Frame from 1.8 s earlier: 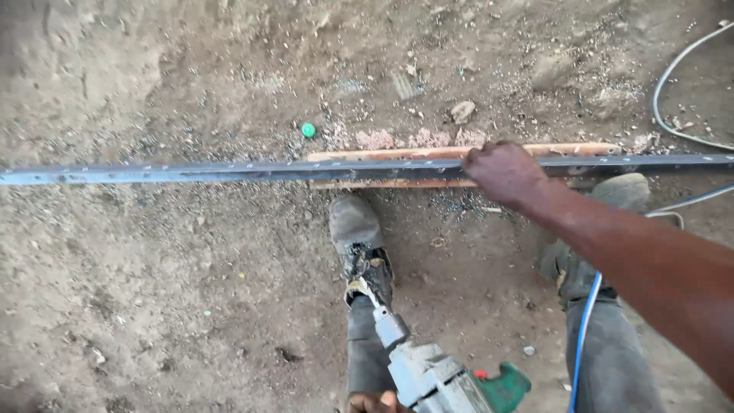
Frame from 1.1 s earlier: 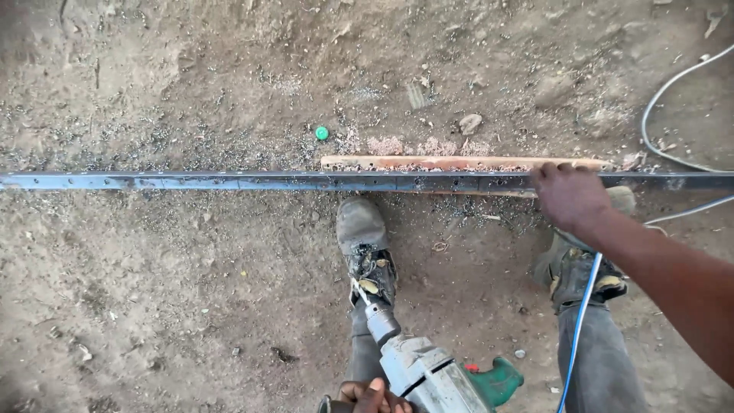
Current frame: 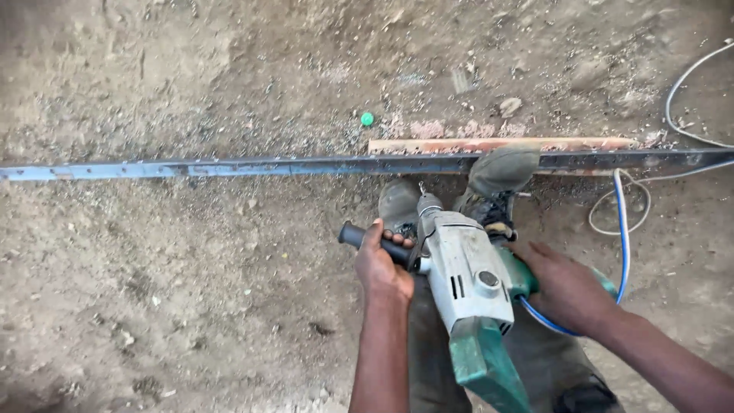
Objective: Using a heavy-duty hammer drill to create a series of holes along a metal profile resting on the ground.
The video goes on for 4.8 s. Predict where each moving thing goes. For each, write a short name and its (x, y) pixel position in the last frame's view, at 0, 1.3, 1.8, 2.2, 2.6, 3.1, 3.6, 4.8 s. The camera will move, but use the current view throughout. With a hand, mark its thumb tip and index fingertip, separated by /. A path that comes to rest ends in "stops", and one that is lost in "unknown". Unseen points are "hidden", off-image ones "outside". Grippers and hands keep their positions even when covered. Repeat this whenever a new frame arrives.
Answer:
grey and green hammer drill: (464, 275) (460, 242) (446, 243) (455, 237) (457, 240) (461, 241) (461, 231) (455, 245)
left hand: (380, 223)/(380, 230) (383, 174)/(393, 188) (372, 186)/(376, 198) (376, 181)/(379, 183) (375, 188)/(380, 191) (375, 199)/(381, 207) (381, 194)/(386, 195) (378, 208)/(386, 219)
right hand: (539, 296)/(509, 243) (511, 262)/(501, 237) (509, 260)/(507, 250) (515, 246)/(512, 240) (522, 241)/(520, 233) (532, 239)/(519, 227) (528, 235)/(519, 220) (541, 244)/(528, 230)

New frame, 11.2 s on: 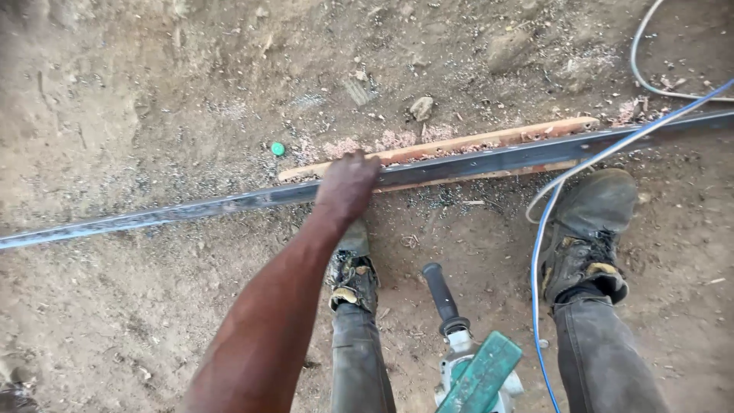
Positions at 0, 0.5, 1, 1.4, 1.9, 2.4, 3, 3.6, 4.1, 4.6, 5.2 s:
grey and green hammer drill: hidden hidden (496, 371) outside outside outside (318, 374) (283, 306) (276, 308) (270, 309) (261, 286)
long steel angle profile: (373, 181) (382, 180) (307, 193) stops
left hand: (366, 178)/(369, 176) (352, 178)/(357, 178) (364, 289)/(368, 287) (291, 356)/(314, 351) (253, 381)/(249, 380) (296, 366)/(302, 368) (253, 323)/(245, 333) (234, 258)/(236, 269) (225, 260)/(236, 274) (209, 254)/(219, 267) (202, 248)/(205, 258)

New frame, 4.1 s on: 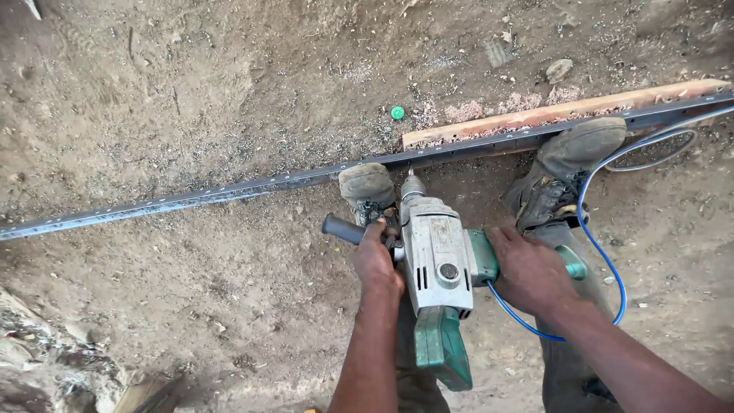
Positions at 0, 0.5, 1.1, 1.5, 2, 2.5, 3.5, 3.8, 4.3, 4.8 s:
grey and green hammer drill: (439, 264) (436, 265) (436, 246) (434, 244) (439, 242) (439, 244) (467, 278) (487, 261) (477, 261) (476, 253)
left hand: (377, 225)/(387, 236) (361, 219)/(373, 231) (362, 215)/(371, 224) (366, 215)/(367, 220) (374, 223)/(377, 226) (373, 223)/(378, 227) (399, 246)/(403, 256) (420, 212)/(416, 224) (410, 219)/(404, 227) (425, 218)/(428, 220)
right hand: (508, 273)/(490, 244) (506, 264)/(495, 242) (501, 238)/(504, 229) (503, 238)/(504, 229) (514, 234)/(504, 230) (510, 236)/(508, 228) (543, 281)/(532, 263) (554, 264)/(542, 243) (543, 254)/(537, 240) (571, 240)/(567, 224)

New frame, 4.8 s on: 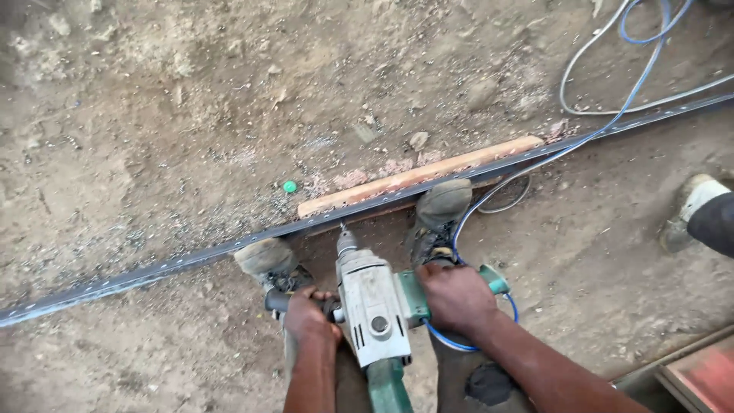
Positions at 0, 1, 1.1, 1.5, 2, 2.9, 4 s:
grey and green hammer drill: (374, 312) (376, 300) (375, 298) (381, 296) (373, 279) (414, 294) (424, 297)
left hand: (328, 282)/(330, 286) (315, 284)/(320, 290) (312, 284)/(317, 288) (330, 286)/(334, 289) (316, 265)/(314, 270) (351, 259)/(362, 268) (361, 267)/(365, 273)
right hand: (446, 289)/(442, 275) (437, 283)/(431, 276) (436, 287)/(432, 275) (446, 278)/(447, 280) (426, 270)/(428, 270) (467, 301)/(459, 278) (484, 297)/(471, 276)

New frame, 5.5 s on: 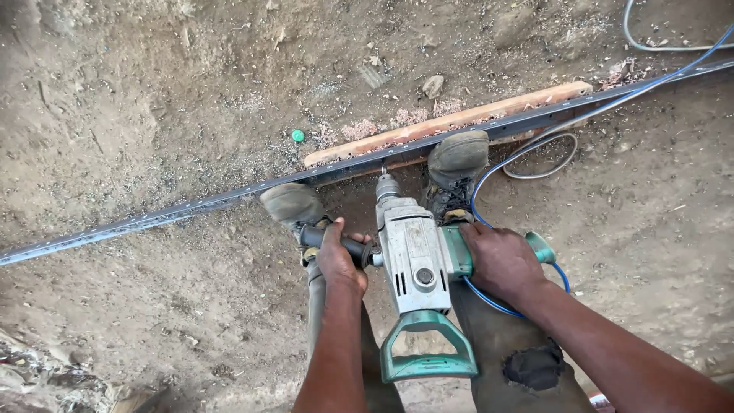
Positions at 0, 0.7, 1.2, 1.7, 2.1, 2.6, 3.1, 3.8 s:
grey and green hammer drill: (415, 264) (405, 258) (410, 253) (413, 253) (411, 252) (420, 248) (420, 261) (445, 254)
left hand: (342, 219)/(348, 233) (331, 224)/(334, 227) (334, 225)/(341, 229) (336, 226)/(345, 231) (337, 223)/(348, 226) (348, 227)/(348, 230) (349, 219)/(352, 221) (373, 201)/(378, 205)
right hand: (478, 258)/(467, 237) (472, 245)/(467, 231) (474, 237)/(468, 224) (473, 233)/(467, 221) (476, 235)/(468, 222) (487, 229)/(476, 216) (487, 270)/(477, 246) (502, 267)/(498, 248)

